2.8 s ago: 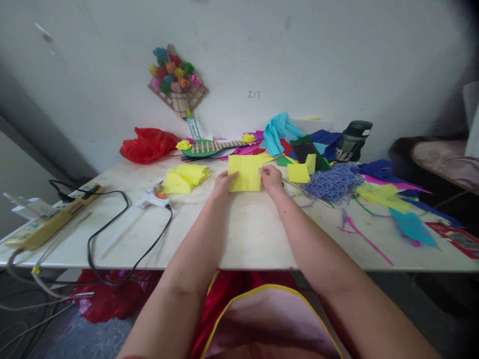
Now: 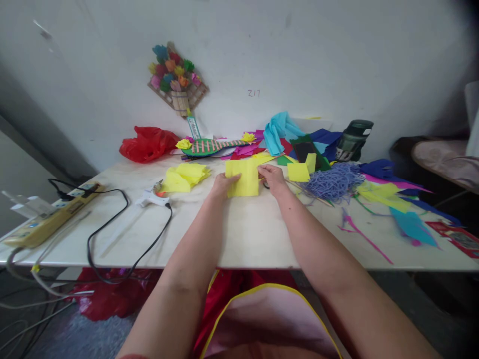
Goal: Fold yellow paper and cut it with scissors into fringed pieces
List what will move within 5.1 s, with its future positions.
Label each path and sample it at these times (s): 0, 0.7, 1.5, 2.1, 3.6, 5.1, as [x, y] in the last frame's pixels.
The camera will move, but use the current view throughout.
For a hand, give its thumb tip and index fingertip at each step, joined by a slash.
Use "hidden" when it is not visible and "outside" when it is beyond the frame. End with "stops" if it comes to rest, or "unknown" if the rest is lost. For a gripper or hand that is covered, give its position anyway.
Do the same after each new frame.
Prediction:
long yellow crepe paper strip: [242, 177] [245, 177] [248, 174] [248, 173] [254, 180] [239, 174]
black-handled scissors: [267, 184] [267, 184] [267, 184] [267, 184] hidden [281, 179]
left hand: [243, 175]/[240, 173] [242, 173]/[240, 175] [237, 179]/[236, 178] [231, 173]/[229, 175] [248, 174]/[248, 176] [225, 168]/[226, 167]
right hand: [258, 168]/[257, 169] [259, 165]/[260, 169] [263, 167]/[263, 167] [266, 166]/[267, 167] [261, 166]/[260, 165] [283, 177]/[284, 174]

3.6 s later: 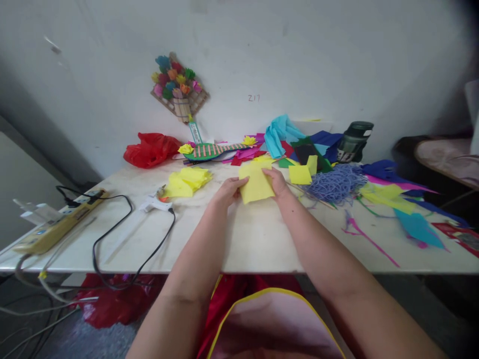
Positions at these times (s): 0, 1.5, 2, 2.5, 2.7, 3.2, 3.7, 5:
long yellow crepe paper strip: [256, 183] [241, 178] [241, 177] [237, 171] [222, 169] [232, 178] [240, 181] [244, 181]
left hand: [249, 178]/[250, 180] [227, 172]/[228, 171] [224, 171]/[226, 170] [213, 169]/[214, 164] [202, 166]/[206, 162] [215, 168]/[222, 164] [225, 173]/[233, 167] [236, 177]/[236, 176]
right hand: [263, 169]/[261, 168] [285, 180]/[285, 177] [270, 182]/[267, 178] [266, 176]/[265, 166] [252, 184]/[245, 180] [257, 183]/[253, 176] [256, 182]/[260, 181] [253, 174]/[250, 177]

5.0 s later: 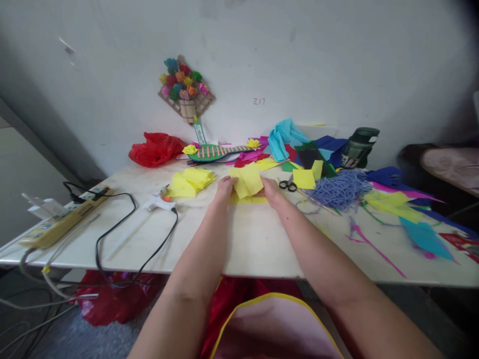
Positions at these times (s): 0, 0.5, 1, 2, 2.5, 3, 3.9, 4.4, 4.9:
left hand: [239, 179]/[239, 178] [227, 182]/[224, 183] [235, 187]/[232, 186] [236, 185]/[237, 177] [234, 180]/[236, 178] [238, 188]/[240, 179] [234, 190]/[235, 178] stops
right hand: [257, 177]/[253, 180] [254, 184]/[252, 183] [256, 184]/[255, 181] [253, 186]/[253, 181] [252, 187]/[251, 182] [251, 188]/[250, 182] [256, 189]/[251, 187] stops

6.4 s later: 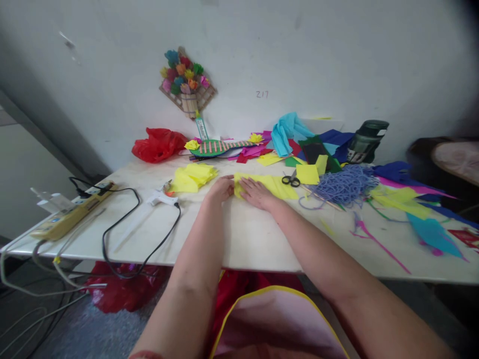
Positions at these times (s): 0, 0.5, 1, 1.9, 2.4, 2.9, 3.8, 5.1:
long yellow crepe paper strip: [262, 184] [262, 184] [262, 184] [249, 186] [248, 187] [248, 187] [248, 186] [259, 185]

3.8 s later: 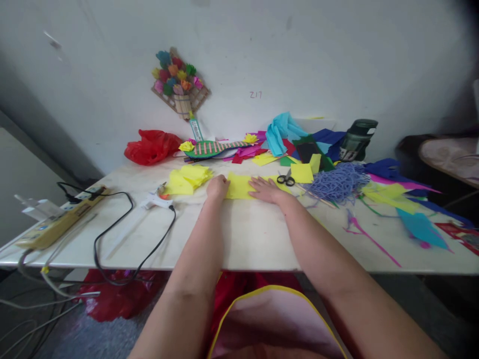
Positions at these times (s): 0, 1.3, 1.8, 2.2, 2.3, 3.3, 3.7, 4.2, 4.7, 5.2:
long yellow crepe paper strip: [244, 186] [255, 185] [251, 186] [255, 185] [257, 185] [261, 185] [262, 185] [254, 187] [255, 187] [257, 186]
left hand: [228, 182]/[226, 183] [229, 183]/[226, 184] [228, 183]/[226, 184] [231, 178]/[230, 181] [232, 178]/[231, 181] [242, 187]/[238, 182] [241, 188]/[241, 182] [242, 188]/[242, 183] [243, 187]/[243, 184] [243, 190]/[236, 189]

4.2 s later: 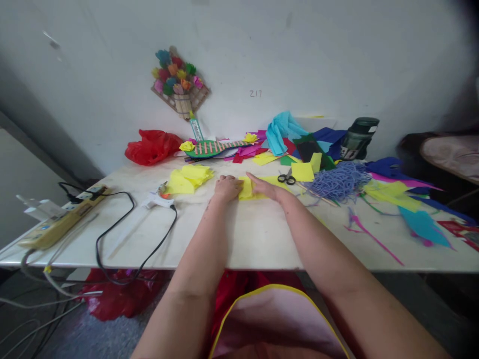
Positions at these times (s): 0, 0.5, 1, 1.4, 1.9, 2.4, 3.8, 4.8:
long yellow crepe paper strip: [254, 186] [256, 186] [258, 185] [263, 183] [265, 183] [265, 184] [263, 188] [267, 195]
left hand: [243, 187]/[243, 182] [244, 186]/[244, 183] [243, 189]/[236, 189] [244, 187]/[244, 188] [250, 186]/[248, 188] [248, 186]/[248, 188] [254, 192]/[247, 191] [255, 192]/[248, 189]
right hand: [252, 191]/[247, 172] [248, 189]/[243, 179] [248, 192]/[244, 184] [247, 192]/[245, 184] [248, 192]/[248, 182] [249, 193]/[249, 178] [252, 187]/[246, 182] [261, 174]/[260, 174]

